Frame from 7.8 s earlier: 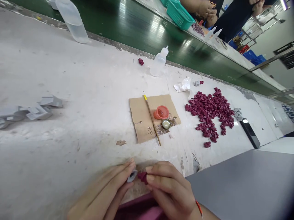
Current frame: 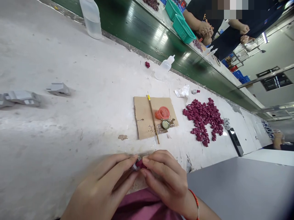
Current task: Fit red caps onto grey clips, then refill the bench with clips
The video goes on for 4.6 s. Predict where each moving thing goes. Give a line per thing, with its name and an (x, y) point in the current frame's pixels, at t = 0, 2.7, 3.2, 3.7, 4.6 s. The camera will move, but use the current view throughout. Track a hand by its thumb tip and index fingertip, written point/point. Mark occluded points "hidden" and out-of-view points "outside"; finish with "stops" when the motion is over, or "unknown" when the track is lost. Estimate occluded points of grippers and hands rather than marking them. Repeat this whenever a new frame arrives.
grey plastic clip: (136, 164) (134, 16) stops
dark red cap: (141, 164) (139, 12) stops
grey plastic clip: (59, 89) hidden hidden hidden (137, 160)
dark red cap: hidden hidden (177, 125) (173, 152) (145, 158)
right hand: (147, 170)/(143, 163) (176, 127)/(168, 123) (181, 126)/(178, 121) (174, 155)/(177, 146) (149, 160)/(148, 155)

